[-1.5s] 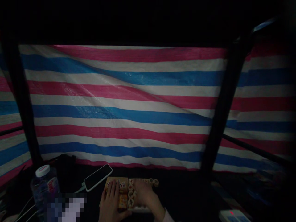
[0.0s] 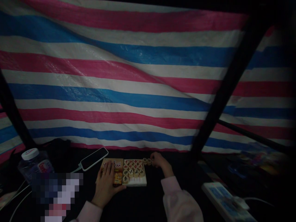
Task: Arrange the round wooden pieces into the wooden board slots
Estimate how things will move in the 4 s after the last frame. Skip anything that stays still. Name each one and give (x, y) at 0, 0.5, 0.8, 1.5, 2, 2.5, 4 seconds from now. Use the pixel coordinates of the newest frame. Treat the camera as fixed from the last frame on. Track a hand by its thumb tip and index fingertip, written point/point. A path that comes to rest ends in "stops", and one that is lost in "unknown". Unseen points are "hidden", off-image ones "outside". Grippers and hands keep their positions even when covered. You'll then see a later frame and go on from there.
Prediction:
right hand: (154, 165)/(150, 161) (150, 163)/(148, 156) (128, 174)/(126, 171) (124, 179)/(123, 172) (128, 180)/(128, 166) (124, 179)/(122, 171) (159, 165)/(155, 161)

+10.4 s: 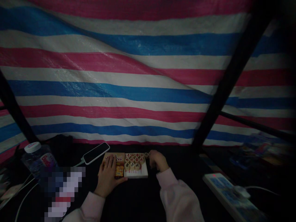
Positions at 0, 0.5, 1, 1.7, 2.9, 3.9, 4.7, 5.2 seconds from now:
round wooden chess piece: hidden hidden hidden hidden (144, 164) (152, 161) stops
right hand: (154, 169)/(149, 162) (151, 167)/(148, 159) (149, 165)/(149, 161) (147, 163)/(148, 161) (140, 167)/(142, 163) (153, 164)/(151, 159) stops

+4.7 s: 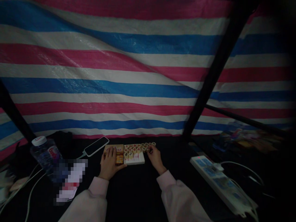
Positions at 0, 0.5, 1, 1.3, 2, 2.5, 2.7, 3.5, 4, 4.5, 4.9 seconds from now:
round wooden chess piece: hidden hidden hidden hidden hidden hidden (132, 153) (160, 158) (160, 159) (160, 160) (158, 157)
right hand: (148, 150)/(147, 149) (148, 151)/(148, 150) (149, 151)/(148, 148) (149, 151)/(147, 147) (149, 152)/(148, 148) (140, 153)/(139, 151) (130, 157)/(130, 153) (159, 157)/(161, 155) stops

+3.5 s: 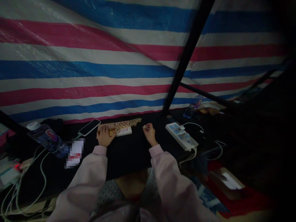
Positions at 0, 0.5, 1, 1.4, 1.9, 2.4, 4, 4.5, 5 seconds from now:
round wooden chess piece: (144, 127) (144, 128) (144, 129) (143, 127) (138, 123) stops
round wooden chess piece: hidden hidden hidden hidden hidden hidden (119, 129) (144, 121) (142, 123)
right hand: (143, 127)/(145, 125) (143, 129)/(144, 127) (143, 129)/(144, 127) (143, 128)/(145, 126) (138, 124)/(140, 123) (140, 125)/(139, 119) (119, 131)/(119, 129) (141, 121)/(144, 119) (142, 123)/(144, 122)

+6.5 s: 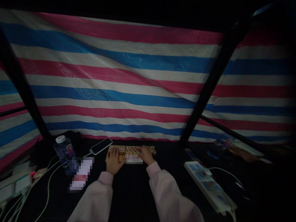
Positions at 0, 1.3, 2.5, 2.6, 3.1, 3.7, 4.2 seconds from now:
round wooden chess piece: (139, 152) (145, 155) hidden hidden hidden (144, 156) (144, 156)
round wooden chess piece: hidden hidden (140, 152) (136, 152) (140, 152) (149, 155) (148, 156)
right hand: (141, 154)/(138, 151) (146, 158)/(146, 156) (140, 153)/(138, 150) (137, 154)/(136, 151) (140, 152)/(140, 149) (148, 157)/(150, 153) (148, 157)/(149, 153)

